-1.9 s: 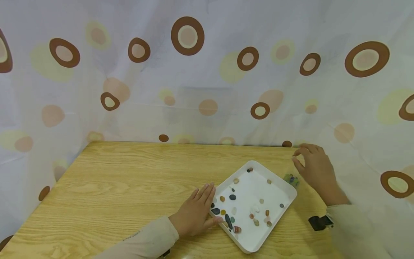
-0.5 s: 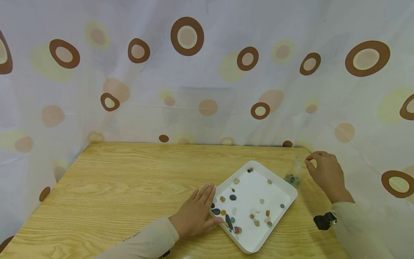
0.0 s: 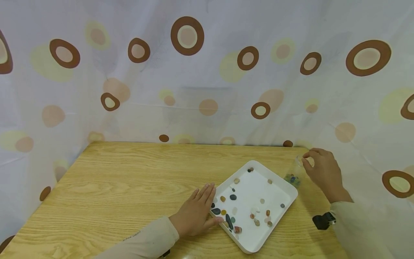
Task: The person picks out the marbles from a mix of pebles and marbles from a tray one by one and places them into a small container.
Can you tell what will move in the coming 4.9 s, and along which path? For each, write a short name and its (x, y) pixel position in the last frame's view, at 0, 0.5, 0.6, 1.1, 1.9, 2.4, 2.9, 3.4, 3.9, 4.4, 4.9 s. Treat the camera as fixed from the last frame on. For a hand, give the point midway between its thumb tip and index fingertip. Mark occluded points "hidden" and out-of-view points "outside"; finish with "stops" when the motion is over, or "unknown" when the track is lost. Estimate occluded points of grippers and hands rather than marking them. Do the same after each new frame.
reddish-brown glass marble: (252, 169) (252, 169) (252, 169) (252, 169) (255, 173) (257, 175) (267, 168) (308, 156) (310, 158) hidden hidden
right hand: (303, 158) (269, 164) (264, 166) (255, 170) (258, 172) (259, 174) (270, 166) (307, 156) (309, 159) stops

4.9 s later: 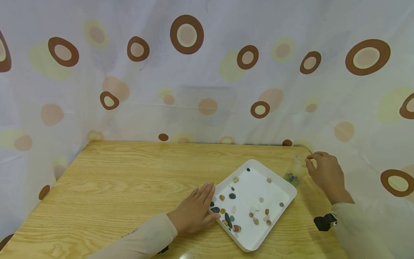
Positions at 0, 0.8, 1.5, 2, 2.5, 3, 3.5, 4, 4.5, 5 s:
brownish glass marble: (268, 222) (268, 222) hidden hidden hidden hidden hidden (263, 200) (285, 165) (301, 160)
right hand: (306, 159) (264, 192) (253, 214) (253, 214) (254, 212) (272, 216) (273, 213) (266, 200) (287, 166) (302, 159)

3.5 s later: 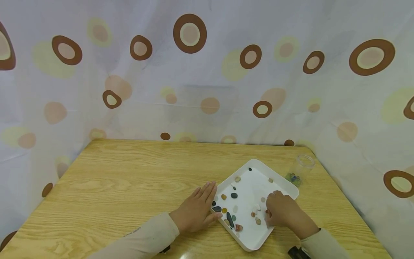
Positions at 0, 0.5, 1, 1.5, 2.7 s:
brownish glass marble: hidden (265, 199) (288, 165) (303, 160) hidden
right hand: (274, 213) (268, 200) (289, 166) (304, 159) unknown

